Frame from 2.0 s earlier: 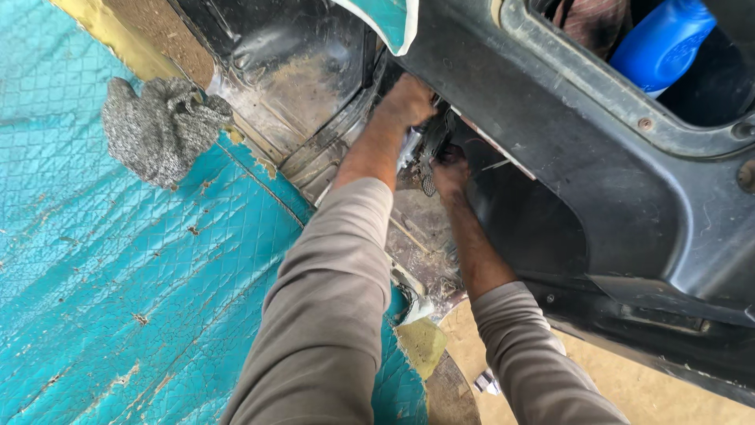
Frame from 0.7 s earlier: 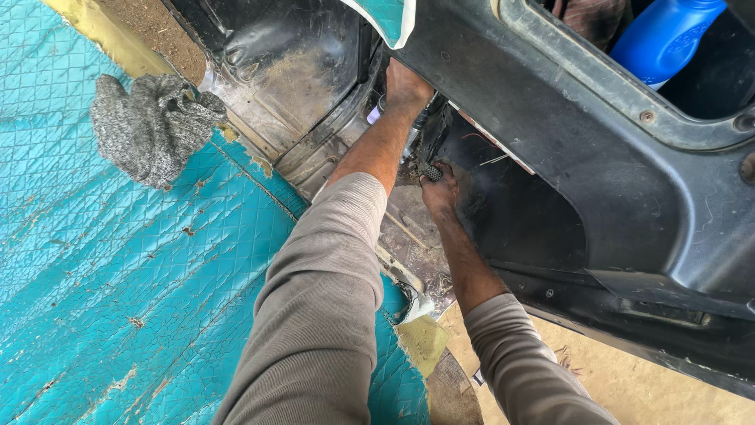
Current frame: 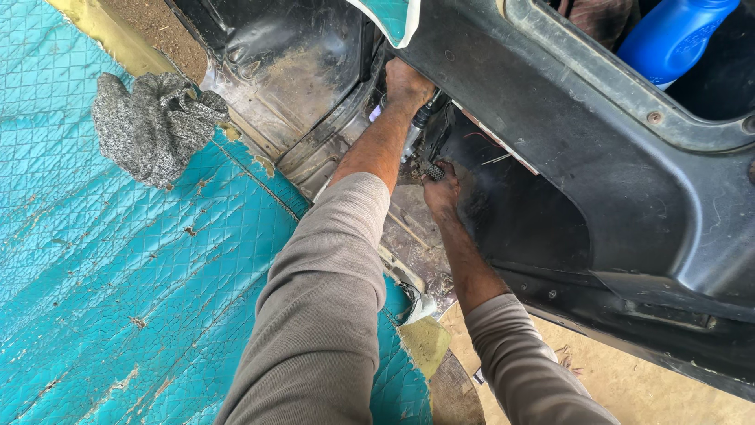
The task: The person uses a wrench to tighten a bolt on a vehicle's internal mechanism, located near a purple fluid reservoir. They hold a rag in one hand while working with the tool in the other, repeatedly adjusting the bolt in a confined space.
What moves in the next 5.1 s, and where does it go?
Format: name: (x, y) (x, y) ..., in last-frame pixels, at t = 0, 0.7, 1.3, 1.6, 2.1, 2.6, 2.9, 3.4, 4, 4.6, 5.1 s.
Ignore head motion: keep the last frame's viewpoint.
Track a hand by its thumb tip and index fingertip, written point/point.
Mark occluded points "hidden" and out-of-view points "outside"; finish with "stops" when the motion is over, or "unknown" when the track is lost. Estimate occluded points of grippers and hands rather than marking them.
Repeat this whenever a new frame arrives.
black brake pedal: (432, 171) (430, 174) (427, 170) (427, 174) (428, 174) (426, 181) (434, 179) (460, 153) (456, 154) (437, 168) (438, 174)
left hand: (431, 69)/(426, 63) (433, 74)/(422, 66) (431, 76)/(419, 66) (432, 81)/(423, 66) (415, 93)/(422, 79) (367, 268)/(359, 241) (330, 228)/(324, 209) (290, 196)/(283, 176) (297, 188)/(291, 175) (295, 176)/(287, 166) (296, 180)/(289, 172)
right hand: (424, 177)/(438, 163) (427, 178)/(433, 166) (427, 176)/(434, 164) (429, 176)/(434, 166) (426, 189)/(444, 166) (428, 216)/(435, 198) (425, 200)/(440, 168) (441, 169)/(467, 146) (434, 170)/(464, 144) (412, 173)/(455, 150) (429, 183)/(459, 158)

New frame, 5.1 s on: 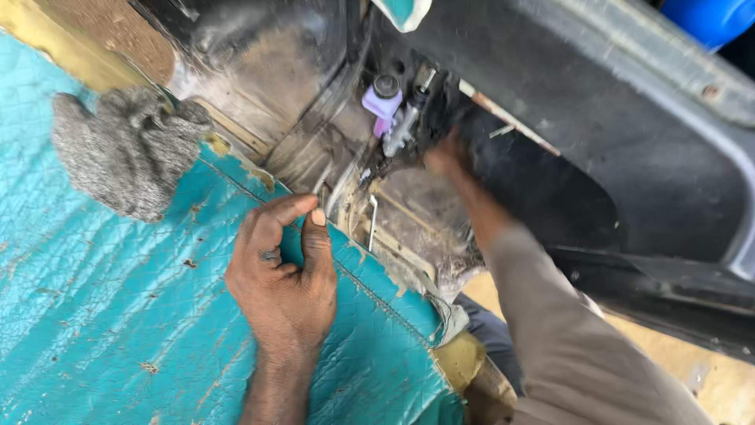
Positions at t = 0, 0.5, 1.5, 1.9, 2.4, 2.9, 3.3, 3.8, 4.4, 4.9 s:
black brake pedal: (440, 148) (435, 150) (439, 160) (422, 146) (432, 138) (442, 143) (433, 136) (421, 136) (443, 107) (453, 116)
left hand: (317, 205)/(308, 198) (314, 212)/(305, 197) (312, 216)/(302, 206) (256, 222)/(237, 221) (239, 209)/(209, 211) (237, 207)/(215, 204) (237, 207)/(220, 209) (229, 200)/(217, 203) (235, 209)/(220, 208) (243, 210)/(233, 215)
right hand: (431, 158)/(460, 127) (427, 158)/(435, 148) (424, 166)/(436, 161) (410, 163)/(421, 159) (425, 150)/(435, 137) (431, 154)/(442, 149) (428, 143)/(437, 137) (412, 145)/(420, 140) (432, 117)/(441, 116) (443, 128)/(448, 122)

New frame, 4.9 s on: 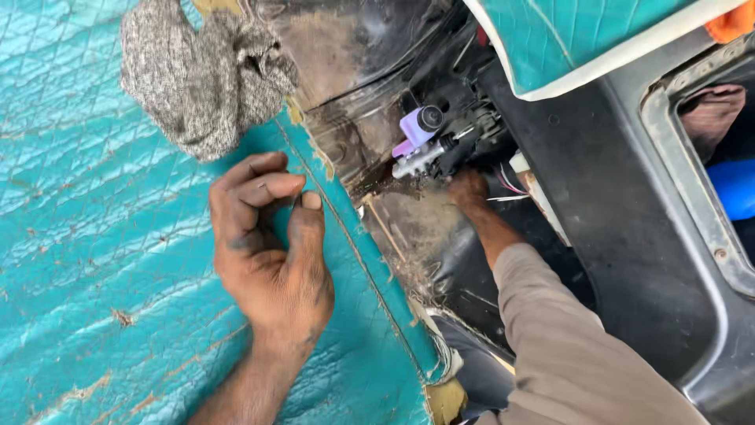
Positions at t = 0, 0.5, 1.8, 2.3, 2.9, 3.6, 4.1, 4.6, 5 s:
black brake pedal: (462, 179) (465, 182) (471, 192) (461, 199) (467, 188) (444, 195) (462, 176) (458, 177) (452, 188)
left hand: (307, 192)/(297, 192) (311, 186)/(298, 186) (325, 204)/(308, 196) (325, 204)/(310, 191) (331, 205)/(319, 202) (333, 196)/(320, 194) (324, 193)/(317, 192) stops
right hand: (449, 185)/(454, 182) (443, 181)/(448, 182) (460, 189)/(463, 187) (442, 193)/(463, 186) (454, 185)/(465, 182) (433, 195)/(449, 190) (449, 177)/(454, 179) (446, 179)/(462, 175) (438, 191)/(463, 175)

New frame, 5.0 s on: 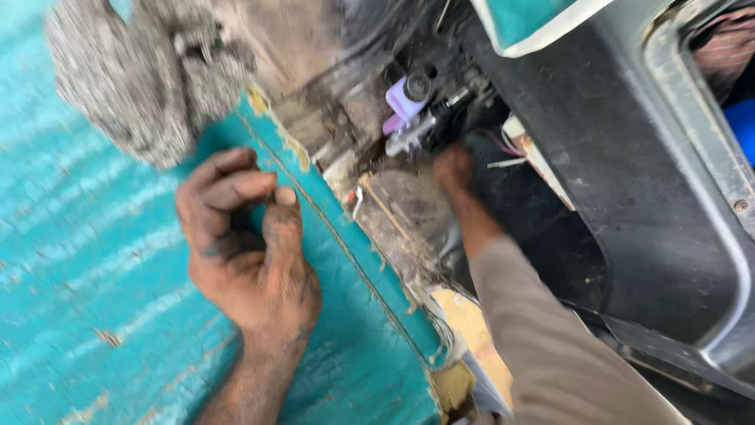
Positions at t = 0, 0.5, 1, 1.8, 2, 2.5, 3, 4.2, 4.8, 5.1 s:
black brake pedal: (448, 159) (431, 164) (460, 151) (466, 148) (438, 163) (460, 150) (456, 145) (431, 162) (458, 142) (467, 146)
right hand: (434, 164)/(458, 144) (425, 165)/(441, 156) (447, 154)/(460, 144) (452, 145)/(461, 142) (431, 164)/(449, 154) (451, 145)/(460, 142) (446, 142)/(453, 142) (424, 172)/(435, 166) (447, 148)/(456, 139) (451, 143)/(460, 139)

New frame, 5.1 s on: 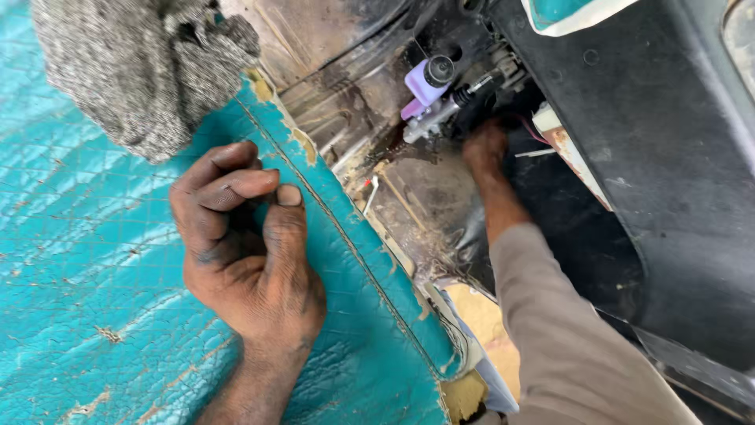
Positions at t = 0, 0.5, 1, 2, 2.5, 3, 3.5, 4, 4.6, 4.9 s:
grey knitted rag: (142, 68) (142, 68) (142, 68) (153, 32) (170, 114) (167, 89) (166, 91) (173, 106) (174, 117) (207, 164)
silver ring wrench: (370, 196) (370, 196) (370, 196) (370, 196) (513, 221) outside outside outside outside (285, 355)
black brake pedal: (481, 142) (473, 140) (465, 174) (465, 174) hidden hidden hidden hidden hidden hidden
left hand: (285, 190)/(271, 191) (287, 182)/(274, 186) (272, 193)/(247, 190) (250, 143)/(201, 89) (174, 170)/(106, 126) (162, 138)/(102, 94) (155, 144)/(113, 102) (166, 148)/(120, 112) (154, 152)/(118, 105) (47, 180)/(83, 103)
right hand: (464, 138)/(474, 133) (462, 141)/(475, 128) (411, 182)/(417, 169) (381, 224)/(385, 221) (521, 271)/(534, 257) outside outside outside/(379, 409) outside/(354, 413) (293, 393)/(279, 347)

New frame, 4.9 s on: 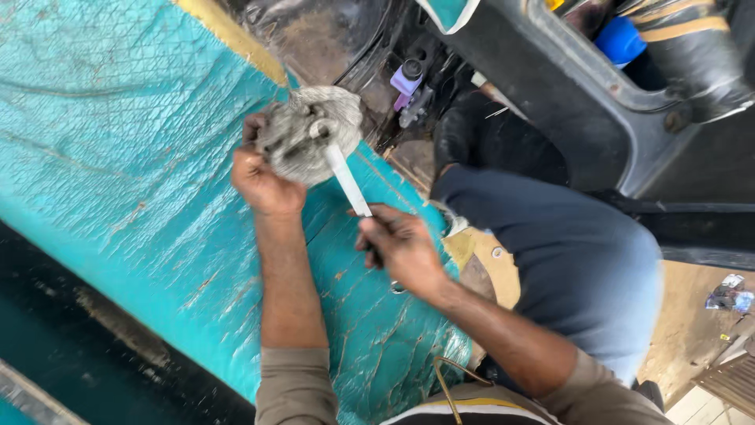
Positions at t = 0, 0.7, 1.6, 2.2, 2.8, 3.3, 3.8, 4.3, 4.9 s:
grey knitted rag: (307, 135) (272, 127) (267, 108) (261, 112) (271, 111) (266, 105) (266, 103) (265, 109) (263, 115)
silver ring wrench: (357, 203) (367, 198) (421, 147) (415, 141) (423, 161) (409, 138) (411, 127) (411, 127) (408, 132)
left hand: (258, 150)/(264, 120) (270, 121)/(255, 107) (251, 100)/(238, 94) (246, 106)/(239, 103) (262, 107)/(246, 103) (257, 105)/(238, 107) (257, 101)/(240, 106) (255, 108)/(238, 109) (253, 113)/(238, 114)
right hand: (365, 223)/(352, 215) (377, 231)/(379, 215) (412, 157)/(407, 155) (405, 156)/(402, 158) (394, 172)/(409, 172) (406, 134)/(425, 124) (407, 127)/(420, 123) (407, 133)/(413, 124) (403, 135)/(400, 135)

